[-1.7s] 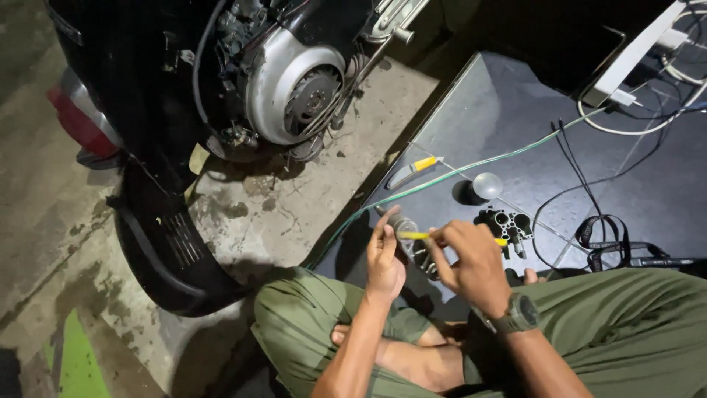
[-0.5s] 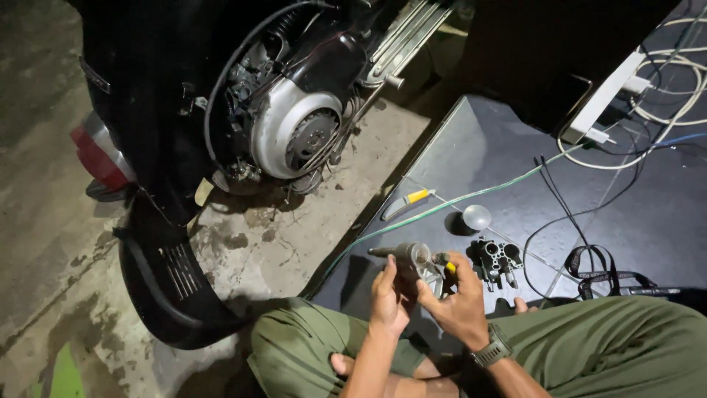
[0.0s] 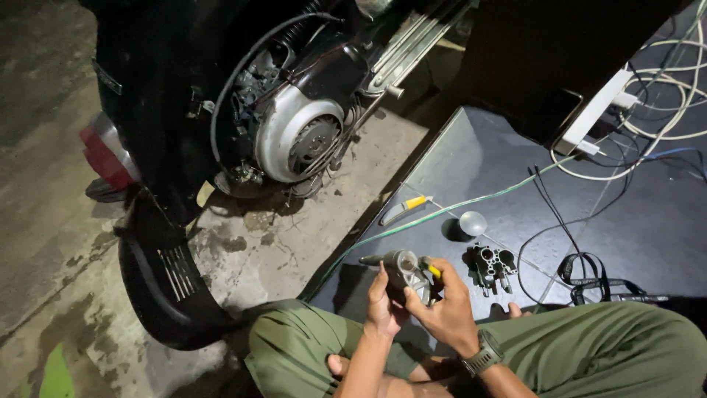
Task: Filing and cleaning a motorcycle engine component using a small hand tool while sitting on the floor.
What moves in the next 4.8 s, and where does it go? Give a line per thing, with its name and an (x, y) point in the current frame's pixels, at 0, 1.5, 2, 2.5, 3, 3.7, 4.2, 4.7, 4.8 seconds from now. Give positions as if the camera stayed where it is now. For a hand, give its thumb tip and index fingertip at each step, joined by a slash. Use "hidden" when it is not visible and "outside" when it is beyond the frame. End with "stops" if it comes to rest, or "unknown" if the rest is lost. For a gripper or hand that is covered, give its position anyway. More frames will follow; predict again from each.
gray ribbed metal arm with axle: (412, 276) (412, 298) (413, 299) (402, 294) (401, 292) (406, 294) stops
yellow-handled wire brush: (435, 272) (444, 269) (460, 263) (468, 261) (449, 271) (439, 276) (451, 271) (442, 278) (454, 270)
left hand: (384, 266)/(402, 262) (383, 269)/(401, 267) (382, 270)/(400, 270) (369, 263)/(399, 268) (369, 263)/(393, 266) (373, 262)/(392, 265) (377, 264)/(399, 265) stops
right hand: (411, 295)/(424, 263) (430, 284)/(422, 273) (446, 269)/(437, 265) (450, 260)/(445, 258) (430, 276)/(428, 274) (419, 287)/(417, 284) (435, 283)/(431, 275) (424, 292)/(421, 283) (437, 283)/(433, 276)

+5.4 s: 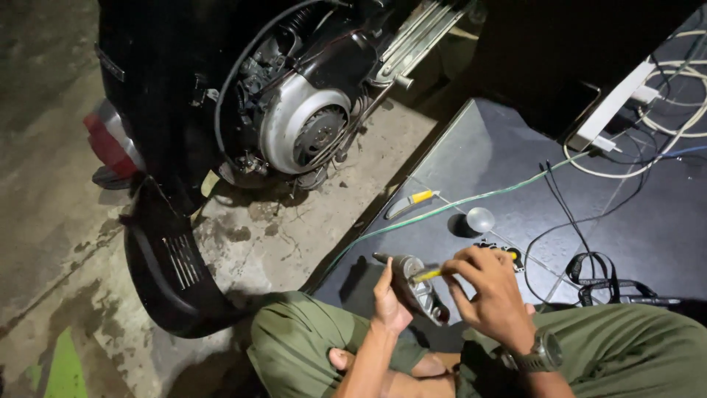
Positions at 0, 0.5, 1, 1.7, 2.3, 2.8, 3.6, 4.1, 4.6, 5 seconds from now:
right hand: (448, 283)/(442, 272) (438, 292)/(430, 278) (455, 281)/(448, 270) (449, 288)/(442, 275) (453, 284)/(445, 271) (444, 285)/(436, 274) (452, 278)/(443, 266) (449, 285)/(439, 265) (451, 276)/(446, 270) (456, 269)/(452, 268)

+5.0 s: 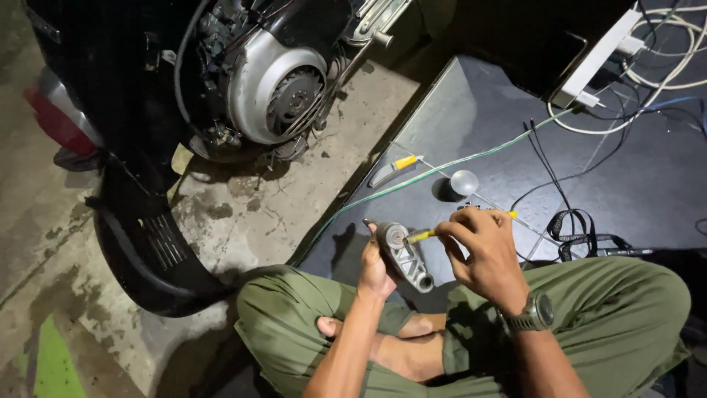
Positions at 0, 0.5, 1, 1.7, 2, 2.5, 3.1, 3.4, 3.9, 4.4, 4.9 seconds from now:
gray ribbed metal arm with axle: (405, 256) (407, 257) (404, 255) (409, 258) (409, 259) (411, 259) (412, 260) (414, 262) (414, 261) (427, 266) (422, 263)
yellow-handled wire brush: (460, 227) (441, 238) (453, 231) (452, 232) (452, 233) (452, 234) (447, 241) (449, 243) (477, 239) (470, 246) (487, 239)
left hand: (369, 223)/(393, 231) (367, 224)/(394, 232) (365, 222)/(392, 230) (373, 228)/(398, 233) (373, 227)/(399, 231) (378, 230)/(403, 232) (378, 231)/(404, 233) (378, 232)/(407, 232) (376, 234)/(405, 236) (390, 237)/(417, 238) (385, 236)/(412, 239)
right hand: (444, 235)/(440, 234) (425, 249)/(416, 244) (435, 239)/(429, 236) (434, 240)/(428, 237) (435, 240)/(429, 236) (437, 245)/(430, 234) (434, 249)/(426, 239) (432, 252)/(424, 239) (455, 242)/(452, 232) (444, 249)/(443, 241) (457, 241)/(459, 234)

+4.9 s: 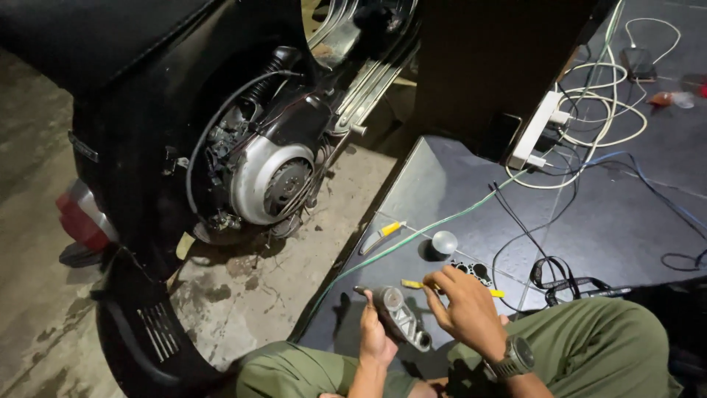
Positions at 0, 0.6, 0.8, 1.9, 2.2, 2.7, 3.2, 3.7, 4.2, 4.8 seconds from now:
yellow-handled wire brush: (453, 289) (443, 293) (442, 292) (440, 288) (441, 289) (437, 293) (426, 286) (439, 274) (425, 272) (437, 272)
left hand: (365, 294)/(391, 295) (366, 295)/(392, 294) (364, 294)/(388, 296) (368, 291)/(392, 296) (367, 294)/(391, 296) (369, 298)/(393, 299) (366, 295)/(390, 297) (365, 291)/(389, 292) (361, 284)/(386, 291) (357, 282)/(381, 289)
right hand: (428, 292)/(428, 285) (420, 296)/(420, 291) (422, 293)/(420, 287) (422, 291)/(419, 283) (423, 290)/(419, 284) (420, 296)/(416, 291) (414, 297)/(409, 291) (445, 299)/(420, 278) (428, 282)/(406, 281) (433, 283)/(417, 285)

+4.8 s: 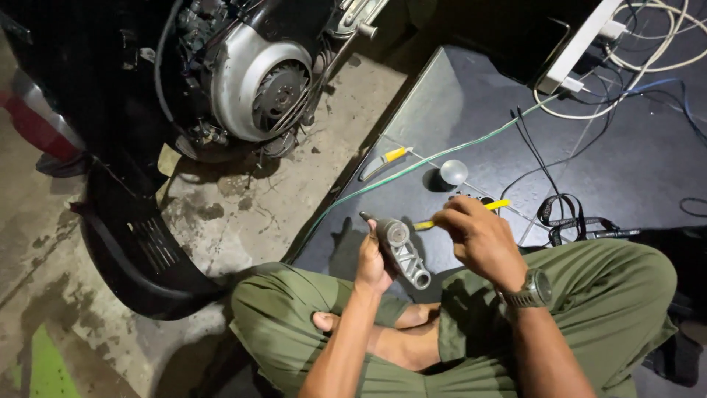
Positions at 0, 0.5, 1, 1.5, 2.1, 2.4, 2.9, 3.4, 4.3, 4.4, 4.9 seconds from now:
gray ribbed metal arm with axle: (404, 253) (406, 252) (407, 252) (403, 251) (403, 248) (407, 262) (410, 268) (407, 267) (404, 271) (406, 271) (393, 254)
yellow-handled wire brush: (462, 214) (459, 211) (434, 220) (456, 212) (425, 217) (417, 223) (400, 226) (400, 226) (400, 226) (401, 228) (434, 218)
left hand: (369, 220)/(396, 228) (370, 220)/(395, 231) (374, 221)/(397, 230) (367, 221)/(393, 225) (367, 221)/(392, 224) (375, 225)/(397, 238) (387, 224)/(404, 244) (383, 235)/(403, 241) (377, 225)/(396, 241) (379, 230)/(395, 244) (358, 223)/(383, 227)
right hand: (455, 226)/(437, 227) (453, 223)/(435, 218) (433, 243)/(409, 231) (451, 225)/(433, 216) (429, 222)/(419, 215) (418, 208)/(412, 206) (429, 204)/(424, 194) (507, 275)/(489, 251) (417, 213)/(407, 213) (398, 219)/(395, 232) (424, 221)/(418, 209)

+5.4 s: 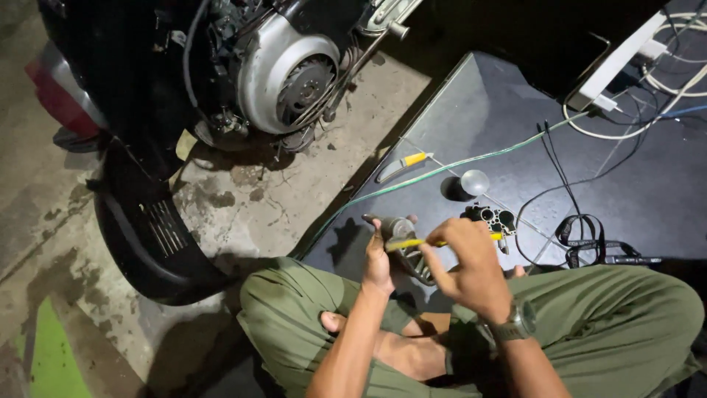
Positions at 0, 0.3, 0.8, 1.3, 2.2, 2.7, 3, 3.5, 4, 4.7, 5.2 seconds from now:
yellow-handled wire brush: (444, 241) (461, 236) (456, 235) (476, 226) (464, 228) (443, 236) (444, 235) (457, 231) (455, 234) (480, 228) (466, 231)
right hand: (421, 246)/(428, 246) (440, 236)/(446, 239) (432, 236)/(441, 241) (453, 223)/(461, 228) (441, 228)/(453, 233) (420, 239)/(431, 243) (421, 235)/(430, 240) (436, 233)/(445, 236) (431, 235)/(441, 240) (455, 227)/(465, 231) (444, 232)/(454, 236)

